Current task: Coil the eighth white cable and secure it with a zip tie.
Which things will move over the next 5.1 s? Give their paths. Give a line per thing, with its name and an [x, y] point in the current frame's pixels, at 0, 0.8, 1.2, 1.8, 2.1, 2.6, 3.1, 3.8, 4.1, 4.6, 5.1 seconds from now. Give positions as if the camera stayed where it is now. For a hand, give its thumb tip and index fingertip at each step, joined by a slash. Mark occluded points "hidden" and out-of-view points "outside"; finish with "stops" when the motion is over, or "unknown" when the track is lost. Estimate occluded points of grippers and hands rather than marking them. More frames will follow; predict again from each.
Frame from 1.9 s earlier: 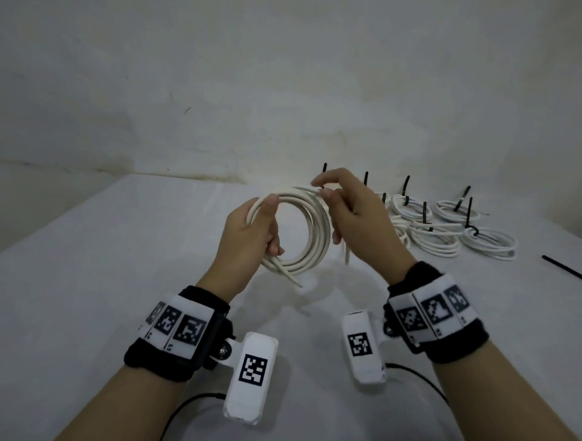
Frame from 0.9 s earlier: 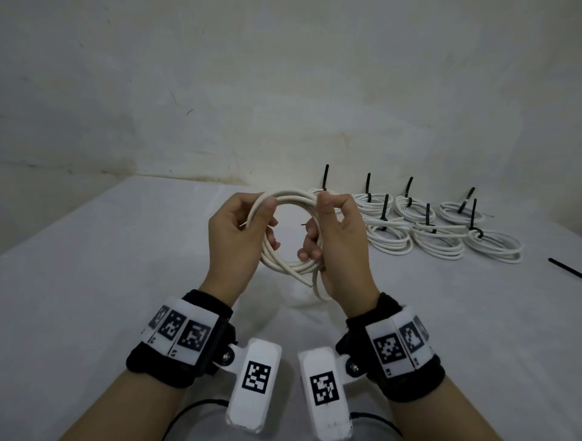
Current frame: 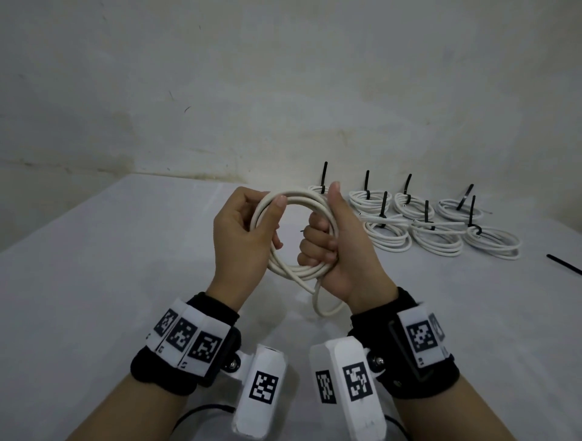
coiled white cable: [295, 235] [325, 217] [319, 216] [304, 232] [301, 231] [294, 236] [303, 248] [293, 234] [292, 230] [296, 241] [293, 234]
left hand: [280, 196]/[276, 205] [294, 246]/[300, 237] [272, 199]/[278, 219] [281, 199]/[285, 173] [275, 197]/[284, 167] [284, 201]/[293, 193] [300, 214]/[311, 212] [271, 198]/[282, 197] [274, 197]/[280, 192] [289, 208]/[279, 228] [276, 198]/[266, 217]
right hand: [336, 180]/[327, 228] [378, 186]/[359, 225] [374, 188]/[354, 226] [345, 191]/[335, 234] [340, 189]/[331, 234] [331, 189]/[318, 233] [326, 209]/[316, 198] [326, 205]/[312, 200] [307, 218]/[306, 192] [308, 218]/[301, 199] [329, 225]/[317, 227]

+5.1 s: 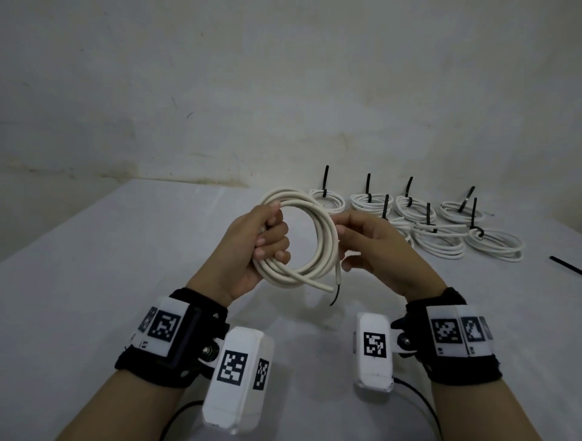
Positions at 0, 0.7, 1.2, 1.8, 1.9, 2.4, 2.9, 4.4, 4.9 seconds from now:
coiled white cable: [296, 238] [299, 241] [297, 249] [291, 235] [295, 236] [293, 242] [290, 248] [293, 239] [303, 230]
left hand: [279, 202]/[270, 222] [284, 205]/[272, 226] [294, 211]/[277, 232] [273, 197]/[266, 219] [276, 198]/[275, 219] [278, 199]/[285, 180] [280, 208]/[284, 203] [276, 199]/[271, 190] [284, 197]/[289, 189]
right hand: [332, 229]/[320, 231] [327, 219]/[314, 219] [322, 223]/[314, 229] [323, 209]/[309, 225] [310, 226]/[313, 224] [301, 239]/[305, 197] [299, 230]/[300, 210] [310, 229]/[298, 219] [335, 203]/[312, 205]

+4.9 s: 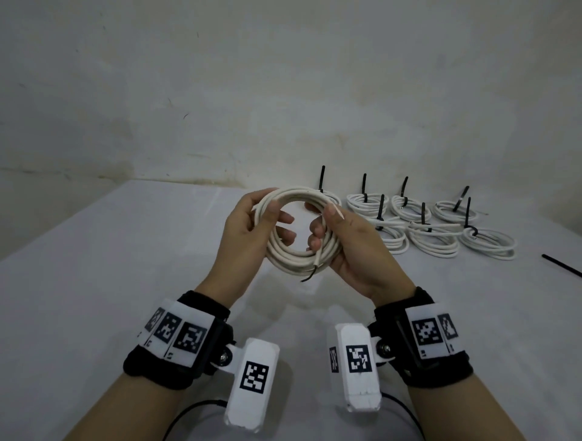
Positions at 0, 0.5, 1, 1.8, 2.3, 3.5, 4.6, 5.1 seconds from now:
coiled white cable: [297, 232] [416, 243] [442, 260] [416, 279] [318, 286] [307, 308] [303, 318] [303, 314]
black zip tie: [564, 266] [564, 266] [564, 266] [460, 208] [339, 223] [329, 256] [313, 273] [317, 275]
left hand: [278, 200]/[283, 191] [392, 207]/[409, 199] [427, 227]/[447, 223] [403, 237]/[429, 233] [312, 245]/[333, 238] [318, 262]/[328, 263] [321, 271]/[326, 274] [324, 274]/[324, 280]
right hand: [328, 205]/[305, 207] [460, 222]/[433, 224] outside [441, 223]/[443, 223] [326, 236]/[316, 250] [332, 239]/[346, 228] [322, 256]/[315, 243] [321, 249]/[325, 250]

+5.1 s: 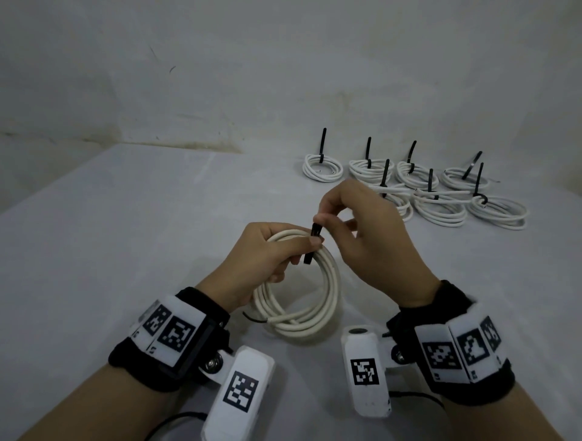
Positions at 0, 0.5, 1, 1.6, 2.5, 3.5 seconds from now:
coiled white cable: [296, 283] [292, 284] [294, 280] [288, 235] [322, 198] [331, 195]
black zip tie: [313, 241] [318, 234] [319, 223] [282, 176] [319, 166] [332, 171]
left hand: [321, 241]/[321, 247] [322, 241]/[320, 226] [316, 235]/[313, 230] [276, 191]/[284, 184] [308, 191]/[299, 173] [325, 191]/[310, 182]
right hand: [318, 213]/[322, 214] [322, 201]/[328, 208] [328, 193]/[331, 191] [298, 216]/[294, 205] [373, 231]/[357, 228] [356, 230]/[347, 228]

